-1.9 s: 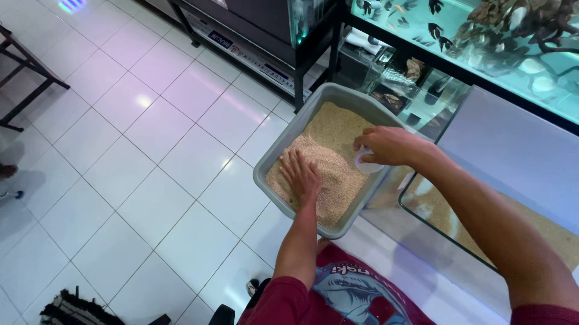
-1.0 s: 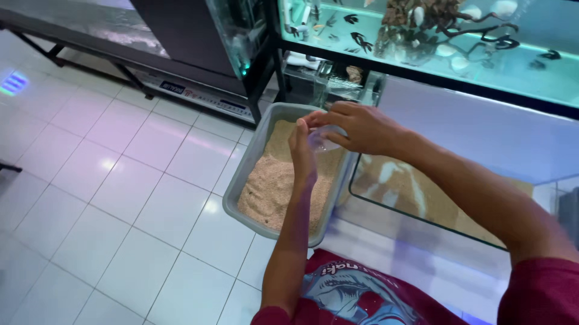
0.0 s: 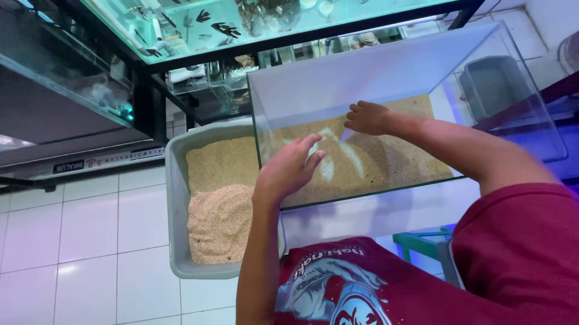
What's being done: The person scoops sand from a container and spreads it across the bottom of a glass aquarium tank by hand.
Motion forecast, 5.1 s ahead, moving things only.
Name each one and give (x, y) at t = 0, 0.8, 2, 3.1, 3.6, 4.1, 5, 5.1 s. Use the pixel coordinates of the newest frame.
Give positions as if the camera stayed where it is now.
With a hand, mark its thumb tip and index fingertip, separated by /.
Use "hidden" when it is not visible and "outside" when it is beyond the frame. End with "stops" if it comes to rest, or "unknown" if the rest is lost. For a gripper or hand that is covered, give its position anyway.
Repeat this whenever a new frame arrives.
clear plastic scoop with blue handle: (349, 132) (353, 133) (318, 137) (194, 178) (186, 179) (201, 164) (352, 136) (356, 134)
left hand: (321, 155)/(323, 138) (321, 150)/(324, 138) (284, 127)/(276, 102) (161, 194)/(169, 181) (156, 199)/(158, 186) (164, 176)/(176, 155) (319, 162)/(322, 148) (320, 161)/(326, 146)
right hand: (361, 127)/(351, 123) (366, 134)/(352, 129) (324, 129)/(316, 137) (196, 174)/(189, 165) (206, 181)/(181, 173) (206, 158)/(194, 147) (359, 133)/(353, 128) (371, 137)/(361, 129)

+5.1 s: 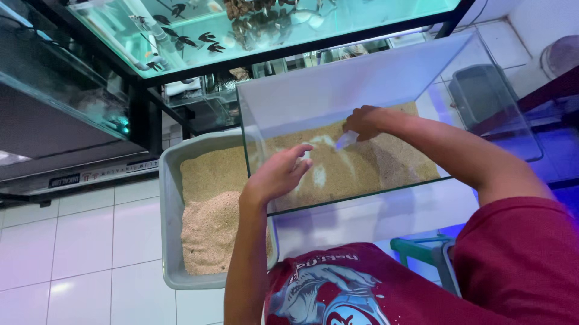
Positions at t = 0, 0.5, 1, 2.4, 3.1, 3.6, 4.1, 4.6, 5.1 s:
clear plastic scoop with blue handle: (346, 140) (368, 167) (365, 173) (199, 162) (186, 206) (194, 193) (198, 187) stops
left hand: (308, 164)/(314, 150) (311, 157)/(316, 144) (305, 148)/(310, 133) (156, 176)/(172, 157) (168, 214)/(167, 207) (186, 206)/(181, 201) (244, 205)/(235, 192) (217, 215)/(201, 210) (230, 205)/(226, 199)
right hand: (361, 143)/(351, 135) (382, 174)/(362, 168) (366, 174)/(361, 180) (198, 150)/(194, 155) (204, 204)/(181, 199) (199, 200)/(190, 182) (200, 190)/(199, 175) stops

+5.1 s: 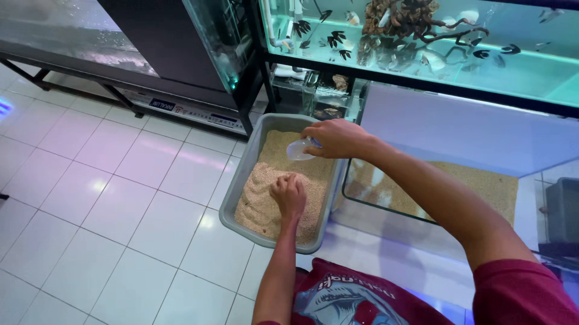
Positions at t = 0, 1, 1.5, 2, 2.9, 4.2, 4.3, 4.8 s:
clear plastic scoop with blue handle: (302, 149) (414, 147) (451, 180) (416, 171) (436, 225) (358, 128) (338, 128) (291, 145)
left hand: (298, 182)/(296, 176) (410, 133)/(411, 121) (437, 196)/(438, 171) (436, 195)/(435, 173) (430, 190)/(428, 174) (321, 121)/(333, 106) (300, 122)/(314, 108) (252, 153)/(257, 146)
right hand: (305, 152)/(305, 140) (414, 134)/(414, 134) (461, 187)/(460, 174) (422, 170)/(419, 168) (419, 220)/(425, 227) (366, 120)/(353, 125) (348, 119)/(335, 125) (294, 138)/(298, 138)

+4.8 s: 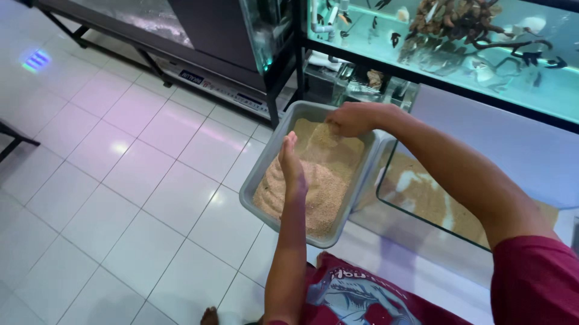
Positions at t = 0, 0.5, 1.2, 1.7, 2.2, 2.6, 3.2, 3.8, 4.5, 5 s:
clear plastic scoop with blue handle: (326, 135) (309, 149) (349, 130) (461, 146) (449, 185) (446, 191) (428, 243) (425, 221) (462, 160) (400, 136)
left hand: (286, 138)/(291, 131) (277, 153)/(277, 149) (317, 130)/(321, 123) (454, 156)/(461, 142) (460, 187)/(466, 168) (460, 186)/(467, 168) (459, 183)/(464, 167) (453, 176)/(453, 156) (447, 142)/(438, 131) (366, 129)/(382, 115)
right hand: (331, 129)/(334, 130) (322, 155)/(309, 138) (352, 140)/(351, 119) (472, 139)/(473, 137) (455, 193)/(455, 180) (449, 203)/(449, 186) (429, 251)/(416, 240) (425, 216)/(413, 216) (477, 154)/(454, 153) (413, 125)/(390, 125)

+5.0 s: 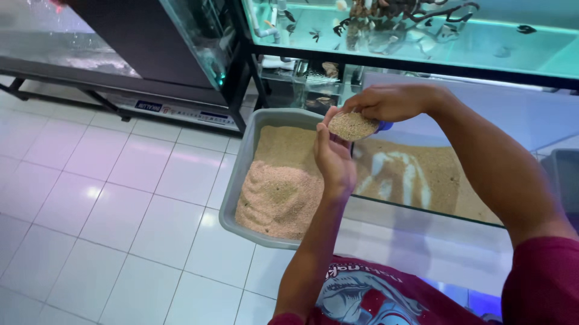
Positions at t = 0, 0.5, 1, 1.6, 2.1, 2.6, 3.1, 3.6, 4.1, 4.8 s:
clear plastic scoop with blue handle: (355, 125) (284, 145) (273, 160) (271, 163) (273, 151) (277, 144) (278, 137) (279, 114) stops
left hand: (321, 126)/(333, 109) (249, 151)/(262, 134) (242, 180)/(254, 169) (268, 188)/(259, 182) (305, 198)/(287, 184) (265, 191)/(240, 198) (273, 173)/(251, 176) (279, 148)/(259, 151) (287, 132)/(268, 127) (304, 150)/(297, 134)
right hand: (364, 112)/(343, 117) (293, 139)/(290, 140) (282, 160)/(273, 150) (287, 169)/(262, 154) (284, 161)/(275, 145) (285, 153)/(280, 139) (281, 146)/(278, 133) (281, 126)/(284, 109) (278, 118)/(282, 105) (277, 121)/(285, 104)

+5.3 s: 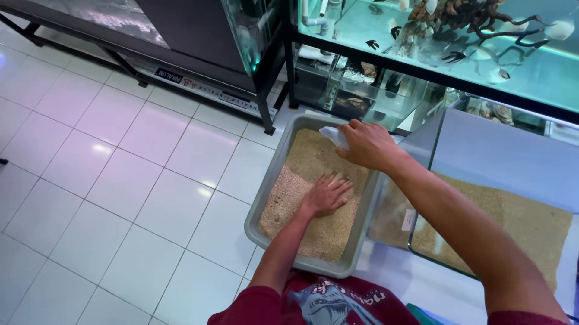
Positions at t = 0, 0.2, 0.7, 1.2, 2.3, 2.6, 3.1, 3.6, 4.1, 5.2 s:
left hand: (349, 200)/(353, 183) (347, 205)/(349, 187) (318, 166)/(303, 153) (341, 163)/(331, 148) (352, 217)/(357, 200) (345, 236)/(351, 213) (341, 230)/(350, 205) (341, 219)/(347, 192) (336, 256)/(351, 229) (329, 258)/(329, 255)

